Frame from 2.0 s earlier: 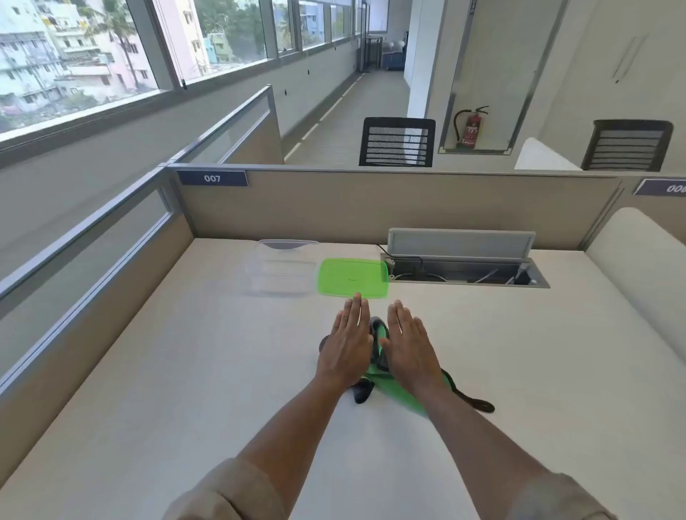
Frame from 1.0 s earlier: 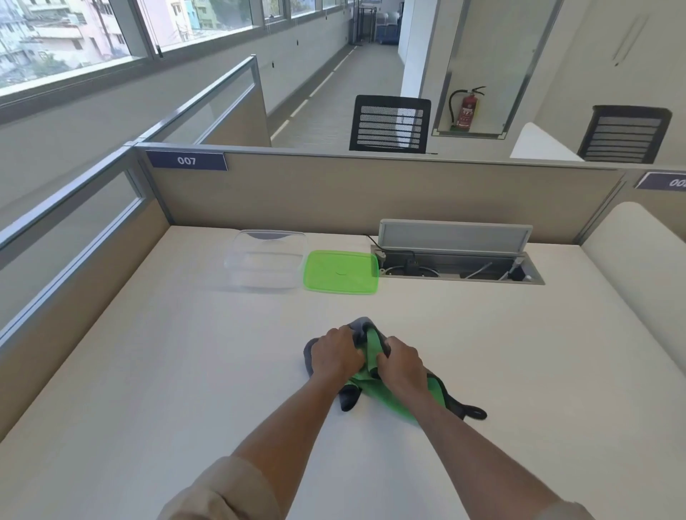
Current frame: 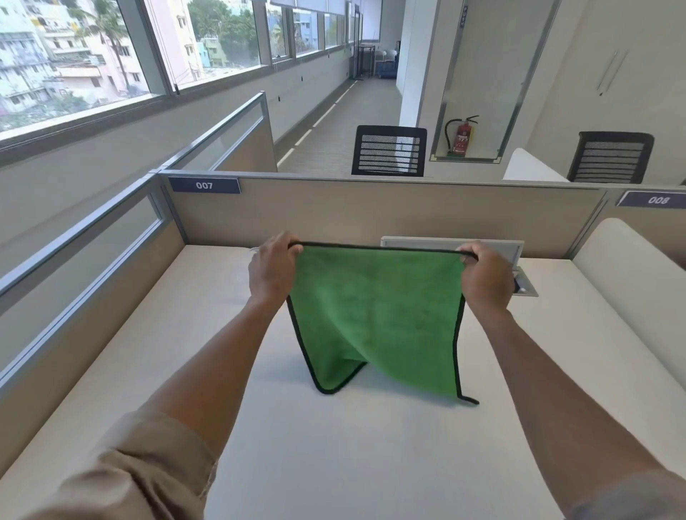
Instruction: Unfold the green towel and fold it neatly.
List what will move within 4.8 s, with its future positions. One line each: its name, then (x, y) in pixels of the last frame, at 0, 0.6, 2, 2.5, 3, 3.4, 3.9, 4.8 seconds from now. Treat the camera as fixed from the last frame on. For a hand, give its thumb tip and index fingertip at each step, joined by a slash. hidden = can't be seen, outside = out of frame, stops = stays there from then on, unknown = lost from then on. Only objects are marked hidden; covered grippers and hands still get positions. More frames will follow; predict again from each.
green towel with black trim: (377, 313) (383, 313) (371, 376) (366, 377) (370, 376) (367, 376) (362, 375) (378, 371)
left hand: (295, 244)/(295, 246) (285, 273)/(283, 272) (292, 340)/(298, 339) (303, 342)/(293, 344) (306, 350)/(288, 350) (300, 347)/(289, 348) (299, 342)/(290, 339) (345, 313)/(339, 304)
right hand: (473, 255)/(460, 251) (492, 298)/(484, 288) (447, 351)/(446, 350) (428, 353)/(425, 342) (288, 400)/(306, 381) (289, 436)/(289, 408) (292, 429)/(281, 410) (328, 373)/(331, 369)

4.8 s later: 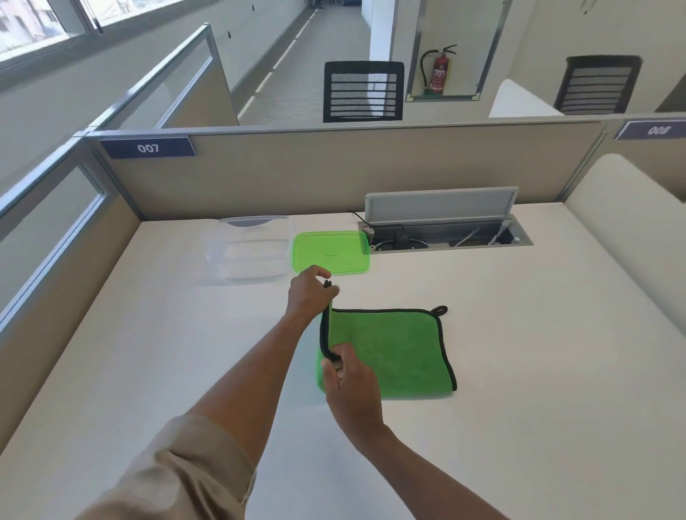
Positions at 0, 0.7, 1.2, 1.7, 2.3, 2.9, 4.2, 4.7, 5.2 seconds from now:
green towel with black trim: (381, 352) (407, 349) (413, 348) (415, 350) (406, 350) (409, 349) (407, 344) (407, 337) (403, 332)
left hand: (336, 288)/(329, 278) (417, 302)/(407, 293) (429, 310)/(420, 301) (445, 318)/(440, 313) (398, 344)/(383, 315) (399, 394)/(387, 372) (369, 367)/(368, 356) (365, 330)/(358, 337) (365, 321)/(353, 328)
right hand: (326, 361)/(328, 355) (435, 368)/(434, 376) (449, 377)/(454, 391) (458, 385)/(473, 400) (418, 380)/(421, 348) (420, 403)/(422, 379) (451, 371)/(446, 362) (446, 333)/(448, 329) (440, 323)/(450, 320)

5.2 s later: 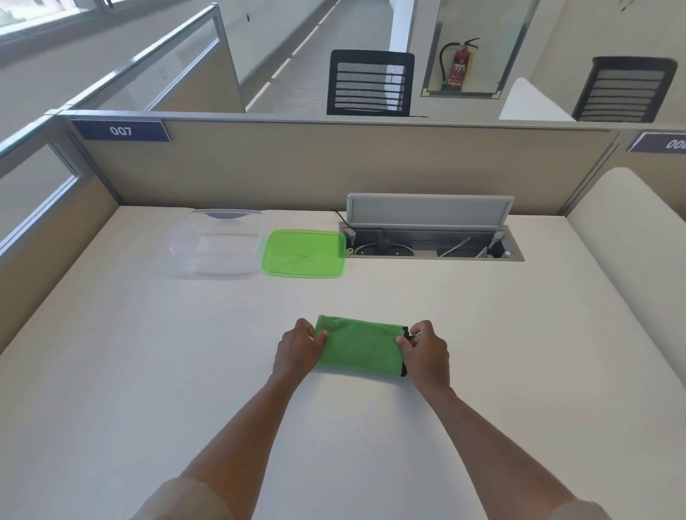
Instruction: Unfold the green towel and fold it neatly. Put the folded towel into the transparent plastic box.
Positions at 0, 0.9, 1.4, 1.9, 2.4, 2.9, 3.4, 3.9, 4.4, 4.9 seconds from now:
green towel with black trim: (361, 346) (362, 342) (354, 344) (328, 330) (257, 281) (217, 223) (220, 227) (226, 242) (230, 246) (223, 242)
left hand: (322, 331)/(310, 337) (326, 323)/(315, 342) (313, 326)/(313, 339) (285, 314)/(284, 324) (218, 270)/(221, 280) (180, 211)/(181, 227) (185, 209)/(179, 217) (189, 234)/(189, 230) (189, 233)/(195, 235) (181, 229)/(188, 221)
right hand: (401, 340)/(413, 338) (394, 339)/(411, 341) (383, 347)/(402, 350) (355, 328)/(373, 323) (284, 273)/(297, 268) (239, 214)/(250, 214) (236, 221)/(250, 217) (249, 232)/(254, 223) (255, 236)/(258, 235) (248, 231)/(253, 228)

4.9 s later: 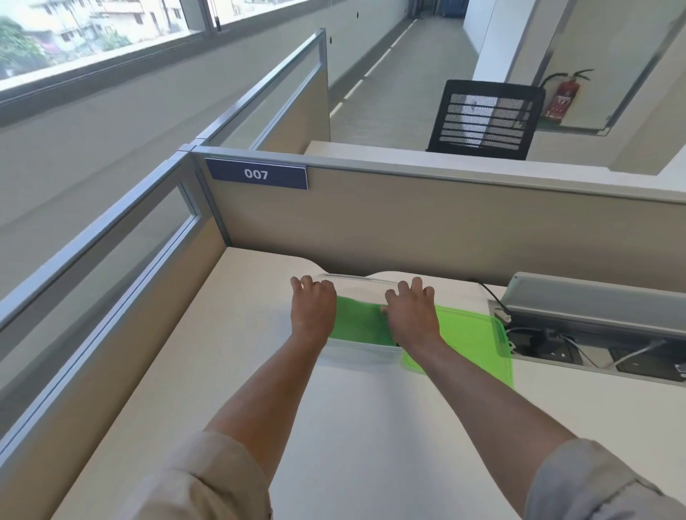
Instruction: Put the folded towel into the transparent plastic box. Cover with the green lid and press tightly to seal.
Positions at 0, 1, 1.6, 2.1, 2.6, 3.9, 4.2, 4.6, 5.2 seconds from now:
green plastic lid: (463, 341) (454, 343) (475, 349) (498, 352) (450, 353) (359, 307) stops
left hand: (316, 303)/(321, 290) (426, 396)/(440, 392) (453, 381)/(462, 386) (460, 366)/(458, 338) (392, 345)/(384, 331) (320, 303)/(310, 287) (319, 304)/(311, 286) (321, 305)/(310, 285) (323, 308)/(310, 283)
right hand: (393, 312)/(400, 310) (503, 386)/(494, 372) (565, 415)/(551, 396) (612, 380)/(589, 365) (537, 352)/(550, 347) (403, 311)/(412, 299) (404, 310)/(410, 294) (408, 311)/(412, 290) (410, 315)/(416, 290)

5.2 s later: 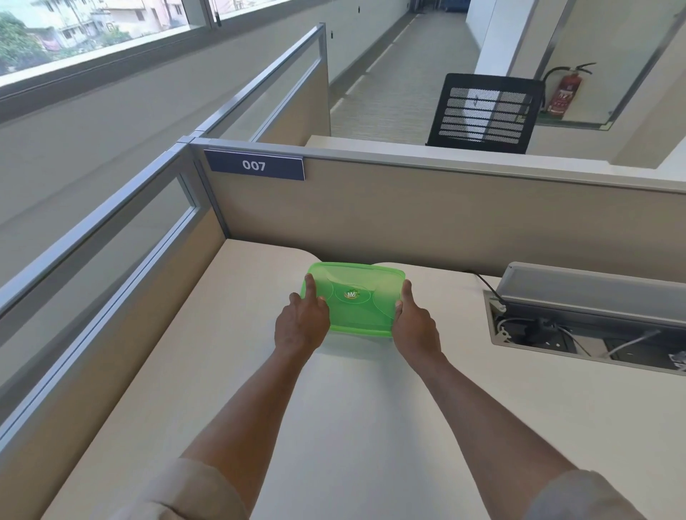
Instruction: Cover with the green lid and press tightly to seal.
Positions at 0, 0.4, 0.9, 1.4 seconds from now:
left hand: (319, 296)/(307, 272) (318, 298)/(305, 271) (320, 297)/(306, 274) (350, 300)/(338, 273)
right hand: (404, 303)/(410, 279) (406, 308)/(411, 280) (401, 304)/(410, 281) (362, 300)/(377, 276)

